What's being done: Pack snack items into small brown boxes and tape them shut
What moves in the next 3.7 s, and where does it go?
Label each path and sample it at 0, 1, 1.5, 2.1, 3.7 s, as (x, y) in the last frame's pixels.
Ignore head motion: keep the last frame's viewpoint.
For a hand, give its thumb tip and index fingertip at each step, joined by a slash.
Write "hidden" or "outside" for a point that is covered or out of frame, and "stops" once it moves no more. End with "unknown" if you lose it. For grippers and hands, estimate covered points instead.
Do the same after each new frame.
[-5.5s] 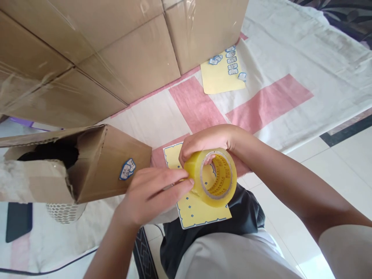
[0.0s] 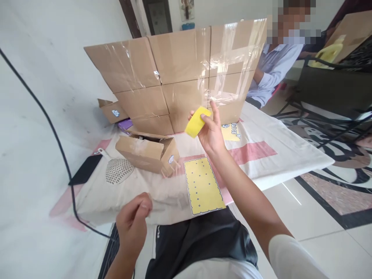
yellowish packing tape roll: (198, 122) (188, 117) (204, 114) (206, 128) (222, 151)
left hand: (145, 198)/(145, 215) (165, 185)/(167, 193) (171, 179)/(170, 191) (167, 187)/(166, 192) (224, 155)/(221, 149)
right hand: (202, 112)/(211, 101) (195, 102)/(195, 100) (206, 106)/(210, 100) (204, 127)/(210, 117) (233, 145)/(230, 146)

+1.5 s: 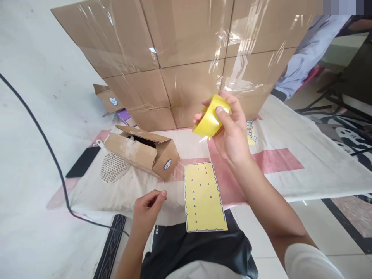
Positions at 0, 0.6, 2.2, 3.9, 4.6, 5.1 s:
yellowish packing tape roll: (212, 117) (213, 134) (232, 164) hidden hidden hidden
orange and blue tape dispenser: hidden hidden (217, 135) (229, 136) (210, 142) (200, 130)
left hand: (165, 192)/(164, 204) (160, 200)/(159, 202) (235, 178)/(231, 164) (208, 141)/(208, 139) (198, 161)/(203, 161) (197, 146)/(199, 149)
right hand: (216, 106)/(223, 96) (210, 133)/(221, 119) (247, 155)/(242, 155) (230, 133)/(231, 131) (212, 138)/(212, 134) (199, 125)/(199, 123)

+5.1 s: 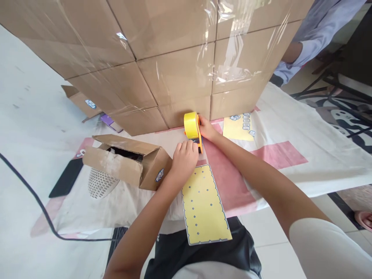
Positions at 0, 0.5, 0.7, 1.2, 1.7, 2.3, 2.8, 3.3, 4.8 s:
orange and blue tape dispenser: (193, 130) (194, 133) (193, 134) (189, 140) (193, 135) (193, 138) (190, 139) (188, 140) (183, 153)
left hand: (192, 149)/(195, 152) (194, 154)/(196, 157) (193, 168)/(197, 165) (145, 183)/(135, 164) (130, 160)/(137, 147) (192, 171)/(190, 161) (187, 161)/(190, 159) (185, 165)/(186, 168) (185, 169)/(186, 172)
right hand: (192, 123)/(192, 121) (193, 126)/(192, 123) (196, 126)/(194, 122) (183, 129)/(173, 131) (200, 129)/(197, 131) (192, 135)/(196, 142) (189, 136)/(194, 142) (187, 135)/(189, 141) (191, 165)/(188, 157)

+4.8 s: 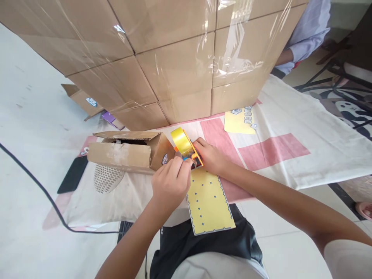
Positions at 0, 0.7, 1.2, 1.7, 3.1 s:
orange and blue tape dispenser: (185, 147) (186, 147) (188, 162) (188, 137) (139, 93)
left hand: (188, 162)/(189, 166) (182, 174)/(184, 176) (194, 177)/(196, 179) (185, 169)/(186, 175) (107, 165)/(111, 162)
right hand: (193, 159)/(190, 152) (191, 132)/(192, 133) (182, 146)/(185, 146) (195, 121)/(196, 126) (139, 72)/(134, 66)

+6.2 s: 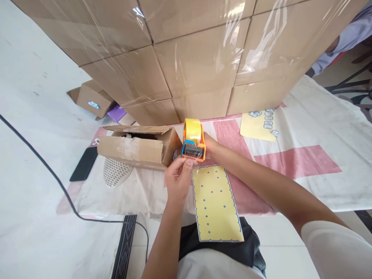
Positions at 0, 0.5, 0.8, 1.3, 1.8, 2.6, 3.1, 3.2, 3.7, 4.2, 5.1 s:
orange and blue tape dispenser: (194, 139) (205, 138) (212, 137) (223, 136) (224, 140) (223, 127) stops
small brown cardboard box: (139, 146) (139, 146) (139, 146) (139, 146) (139, 146) (139, 146) (139, 146) (139, 146) (141, 156) (139, 152) (135, 149)
cut strip of clear tape: hidden hidden (199, 172) (180, 186) (170, 188) (159, 192) (119, 162) (113, 147) (127, 139) (137, 141) (134, 133)
left hand: (190, 160)/(196, 163) (195, 164)/(201, 168) (193, 169)/(198, 170) (181, 184)/(179, 172) (168, 193)/(165, 179) (162, 199)/(157, 183) (117, 170)/(108, 153) (108, 156)/(98, 145) (123, 147)/(123, 136) (128, 161)/(132, 150) (134, 160)/(137, 146)

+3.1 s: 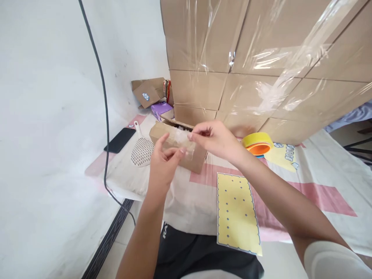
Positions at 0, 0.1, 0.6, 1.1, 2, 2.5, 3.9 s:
small brown cardboard box: (180, 146) (180, 146) (182, 147) (182, 143) (184, 139) (190, 134) (190, 134)
yellow dotted card: (237, 212) (237, 212) (237, 212) (237, 212) (237, 212) (239, 211) (254, 180)
cut strip of clear tape: (185, 143) (182, 130) (181, 129) (186, 133) (190, 126) stops
small blue and white sticker: (295, 165) (295, 165) (295, 165) (295, 165) (295, 165) (295, 165) (235, 175)
left hand: (186, 147)/(169, 134) (180, 135)/(166, 126) (178, 134)/(179, 126) (180, 146)/(183, 138) (183, 147)/(187, 137) (221, 192)/(230, 178) (239, 173)/(241, 173)
right hand: (188, 136)/(193, 145) (186, 124)/(192, 133) (184, 130)/(188, 133) (187, 130)/(193, 126) (235, 137)/(238, 147) (304, 173)/(303, 168) (247, 178)/(247, 175)

